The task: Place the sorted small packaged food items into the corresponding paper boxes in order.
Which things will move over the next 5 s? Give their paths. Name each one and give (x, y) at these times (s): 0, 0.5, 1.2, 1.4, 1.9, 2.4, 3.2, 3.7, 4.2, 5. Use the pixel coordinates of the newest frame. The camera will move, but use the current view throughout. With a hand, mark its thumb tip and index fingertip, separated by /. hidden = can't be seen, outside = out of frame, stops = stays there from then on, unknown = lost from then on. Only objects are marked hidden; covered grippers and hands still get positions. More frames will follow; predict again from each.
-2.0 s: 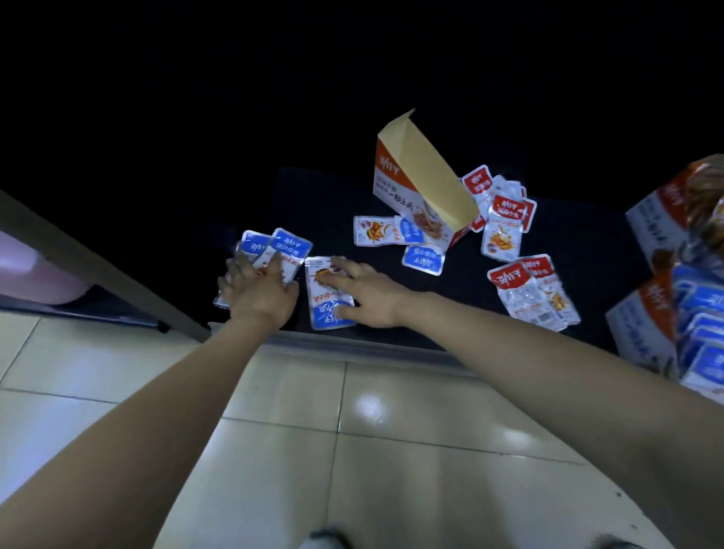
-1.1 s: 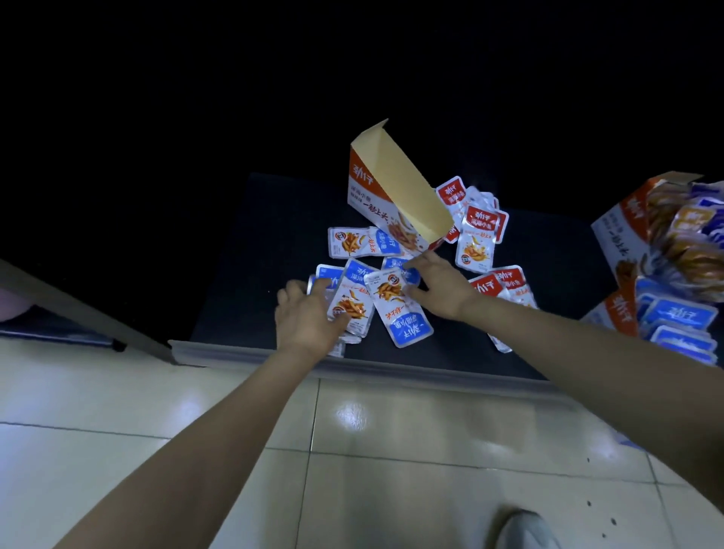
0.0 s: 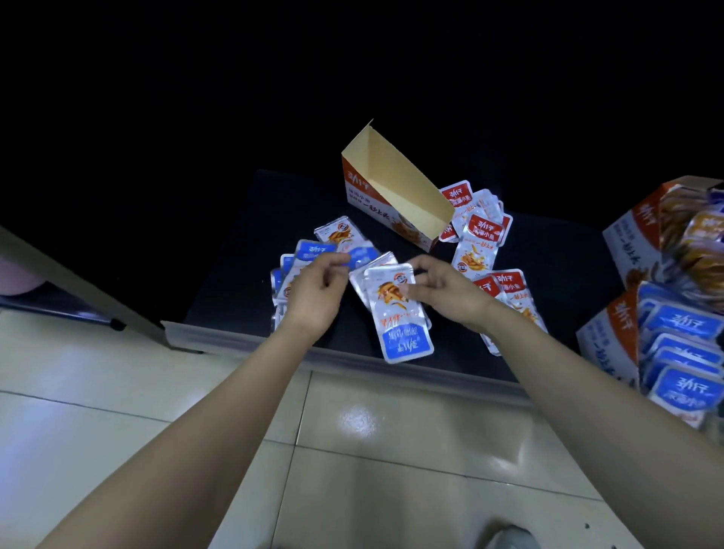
blue snack display box: (648, 353) (648, 353) (648, 353) (648, 353) (648, 353) (648, 353) (648, 353) (647, 377) (651, 374) (651, 355)
bunch of blue snack packets: (397, 312) (386, 322) (355, 249) (338, 251) (359, 265) (389, 316) (709, 337) (686, 401) (685, 415) (692, 412)
bunch of blue snack packets: (299, 278) (299, 278) (293, 290) (290, 290) (293, 291) (285, 296) stops
left hand: (342, 268)/(349, 256) (369, 286)/(366, 286) (318, 303)/(312, 275) (314, 304)/(307, 276) (311, 294)/(300, 267) (384, 304)/(377, 310) (645, 344)/(649, 338) (642, 415)/(630, 370) (665, 421)/(680, 342) (376, 283)/(389, 277)
right hand: (399, 287)/(399, 274) (379, 297)/(383, 289) (359, 260)/(366, 258) (345, 262)/(358, 249) (367, 276)/(376, 258) (401, 313)/(395, 284) outside (704, 413)/outside (684, 427)/(723, 375) (440, 273)/(427, 261)

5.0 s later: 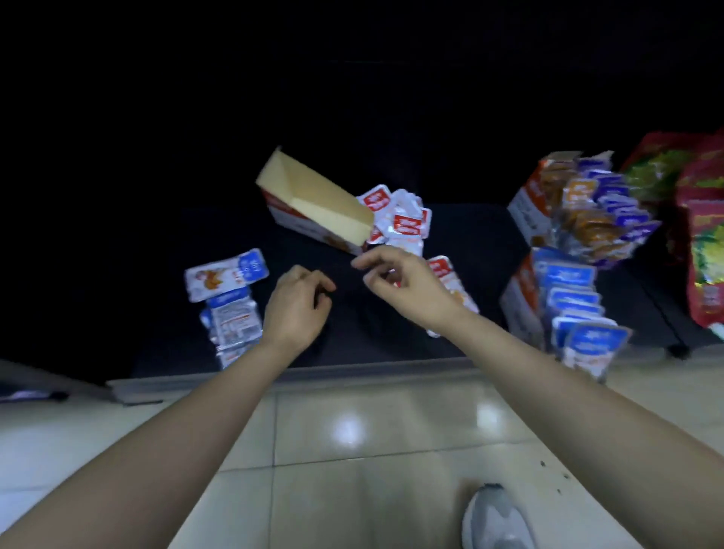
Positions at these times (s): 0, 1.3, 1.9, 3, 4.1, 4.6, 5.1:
blue snack display box: (560, 311) (560, 311) (560, 311) (560, 311) (560, 311) (560, 311) (566, 331)
bunch of blue snack packets: (233, 325) (343, 307) (357, 315) (270, 303) (518, 295) (634, 298) (638, 346)
single blue snack packet: (226, 275) (226, 275) (226, 275) (332, 292) hidden hidden hidden
left hand: (319, 297)/(330, 289) (298, 287)/(312, 286) (322, 294)/(323, 295) (260, 297)/(245, 292) (496, 277)/(515, 275) (558, 328)/(577, 314) (574, 369)/(563, 319)
right hand: (371, 278)/(357, 270) (339, 303)/(336, 295) (367, 294)/(366, 297) (332, 305)/(334, 282) (510, 301)/(523, 268) (628, 312)/(634, 266) (628, 357)/(645, 319)

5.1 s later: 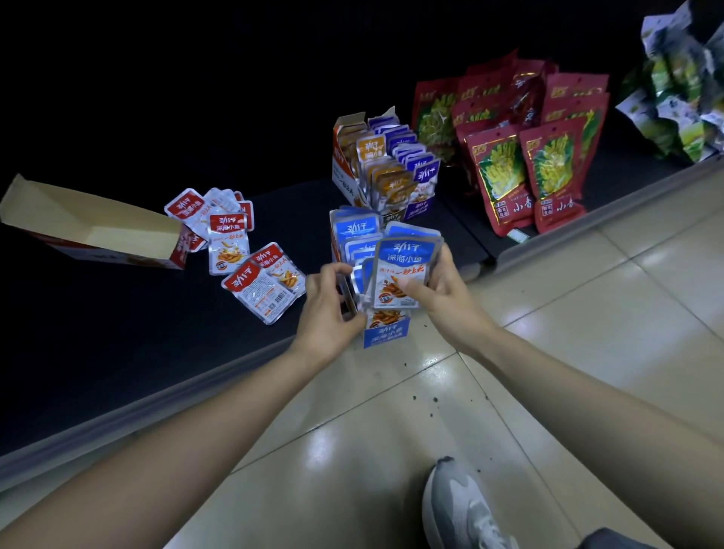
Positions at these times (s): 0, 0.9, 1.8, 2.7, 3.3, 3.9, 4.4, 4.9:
red cardboard display box: (95, 226) (95, 226) (95, 226) (95, 226) (95, 226) (95, 226) (95, 226) (106, 253)
blue snack display box: (371, 277) (368, 267) (368, 268) (367, 264) (347, 222) (342, 202) stops
bunch of blue snack packets: (383, 290) (383, 290) (383, 290) (377, 246) (356, 211) (354, 195) stops
bunch of blue snack packets: (402, 272) (389, 280) (386, 283) (389, 282) (362, 243) (358, 224) stops
left hand: (371, 309)/(351, 269) (364, 317)/(357, 255) (379, 331)/(374, 307) (375, 318)/(346, 265) (356, 262)/(333, 228) (315, 264)/(319, 237) (171, 284)/(148, 238) (148, 311)/(135, 316)
right hand: (400, 284)/(407, 247) (385, 299)/(396, 260) (399, 296)/(410, 269) (398, 278)/(411, 248) (370, 241)/(370, 237) (368, 260)/(377, 247) (237, 301)/(225, 267) (229, 308)/(216, 277)

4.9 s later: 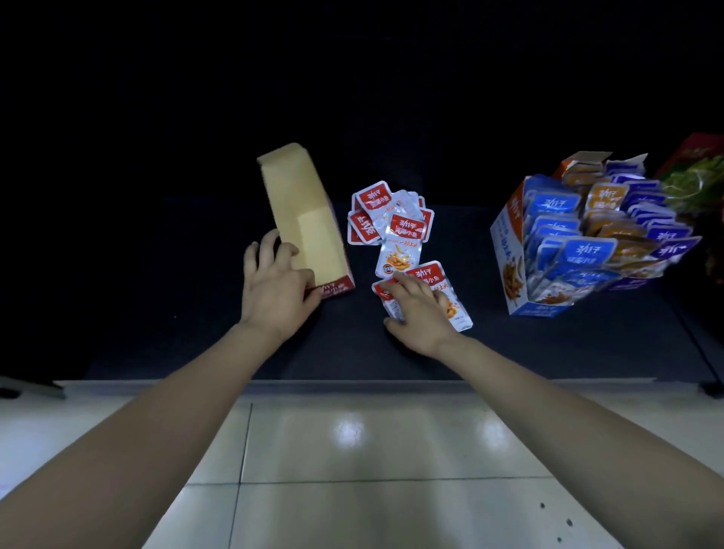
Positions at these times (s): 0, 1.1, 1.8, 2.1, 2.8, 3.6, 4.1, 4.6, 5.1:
red cardboard display box: (307, 224) (294, 253) (294, 253) (294, 253) (294, 253) (294, 253) (292, 253) (308, 257) (321, 312)
bunch of red snack packets: (422, 300) (418, 304) (406, 316) (431, 311) (464, 297) (443, 289) (389, 270) (359, 280) (374, 298)
single red snack packet: (400, 246) (400, 246) (400, 246) (400, 246) (403, 253) (447, 288) (394, 264) (363, 273) (377, 290)
left hand: (319, 292)/(304, 291) (424, 284)/(424, 296) (398, 313)/(404, 300) (410, 304)/(418, 300) (408, 300)/(404, 269) (426, 301)/(429, 299) (271, 269)/(241, 236) (295, 292)/(275, 255) (303, 326)/(290, 324)
right hand: (386, 317)/(382, 279) (423, 336)/(418, 298) (442, 322)/(450, 309) (453, 323)/(443, 312) (471, 302)/(479, 289) (447, 298)/(458, 290) (388, 280)/(385, 271) (353, 288)/(355, 280) (374, 302)/(361, 299)

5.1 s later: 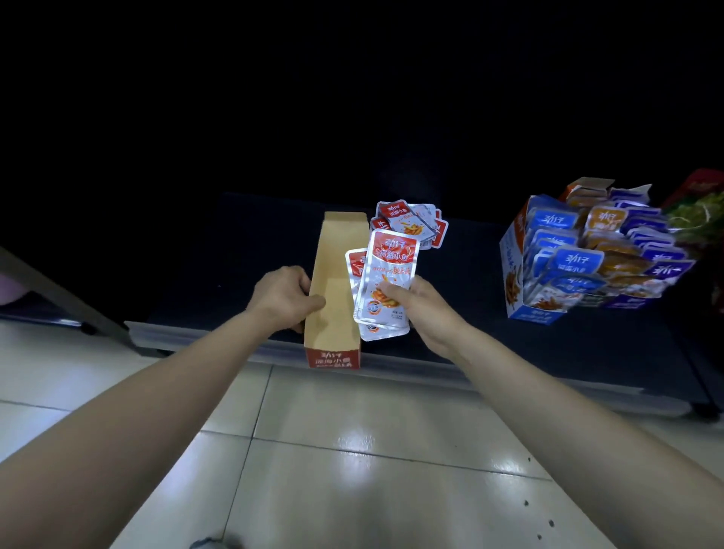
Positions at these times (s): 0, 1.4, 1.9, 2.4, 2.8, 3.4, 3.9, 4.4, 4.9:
red cardboard display box: (337, 291) (349, 335) (345, 337) (317, 333) (299, 331) (229, 305) (228, 292) stops
bunch of red snack packets: (382, 283) (349, 257) (342, 290) (325, 291) (314, 288) (250, 264) (242, 262) stops
single red snack packet: (386, 277) (351, 256) (341, 290) (325, 291) (314, 289) (249, 265) (242, 263) stops
pile of red snack packets: (407, 223) (407, 223) (407, 223) (407, 223) (407, 223) (407, 223) (407, 223) (404, 223) (394, 272)
left hand: (321, 298)/(311, 295) (335, 270)/(336, 239) (333, 279)/(327, 228) (313, 246)/(318, 224) (303, 257)/(286, 244) (215, 261)/(197, 240) (376, 242)/(380, 222) (390, 248)/(392, 228) (391, 266)/(373, 249)
right hand: (380, 283)/(371, 281) (344, 267)/(348, 249) (356, 272)/(369, 255) (341, 276)/(353, 265) (320, 315)/(333, 288) (243, 286)/(275, 267) (397, 260)/(400, 241) (406, 241)/(412, 224) (405, 264)/(408, 264)

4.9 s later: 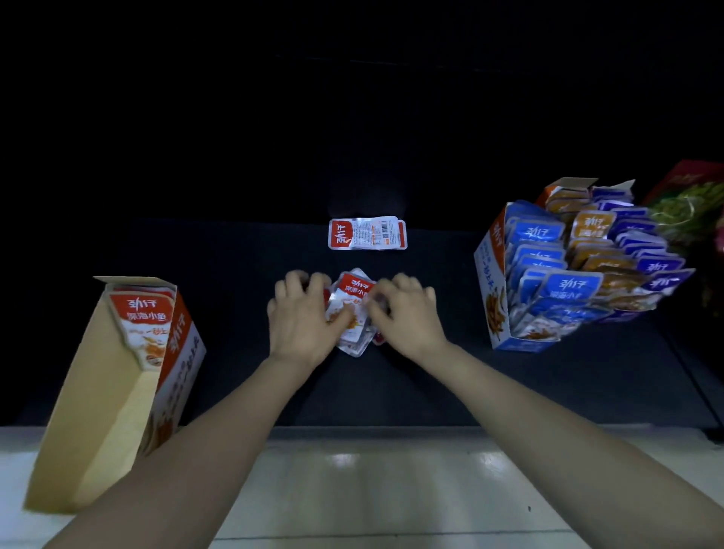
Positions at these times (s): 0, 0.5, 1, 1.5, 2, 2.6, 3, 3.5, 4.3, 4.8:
pile of red snack packets: (354, 311) (347, 305) (335, 305) (341, 338) (337, 356) (331, 351) (326, 367) (326, 367) (326, 367) (335, 360)
small bunch of red snack packets: (368, 233) (372, 242) (388, 287) (395, 353) (413, 361) (398, 330) (432, 341) (441, 324) (383, 341) (405, 342)
left hand: (350, 303)/(327, 281) (358, 319)/(347, 271) (348, 319)/(330, 273) (350, 349)/(342, 295) (347, 349)/(344, 297) (349, 350)/(342, 304) (379, 343)/(389, 302) (387, 351)/(400, 341) (378, 306)/(397, 321) (343, 345)/(334, 322)
right hand: (367, 297)/(372, 295) (377, 272)/(383, 258) (371, 265)/(377, 233) (374, 330)/(383, 300) (400, 373)/(420, 322) (391, 331)/(391, 318) (424, 339)/(413, 327) (436, 317)/(421, 309) (394, 344)/(386, 316) (402, 345)/(405, 322)

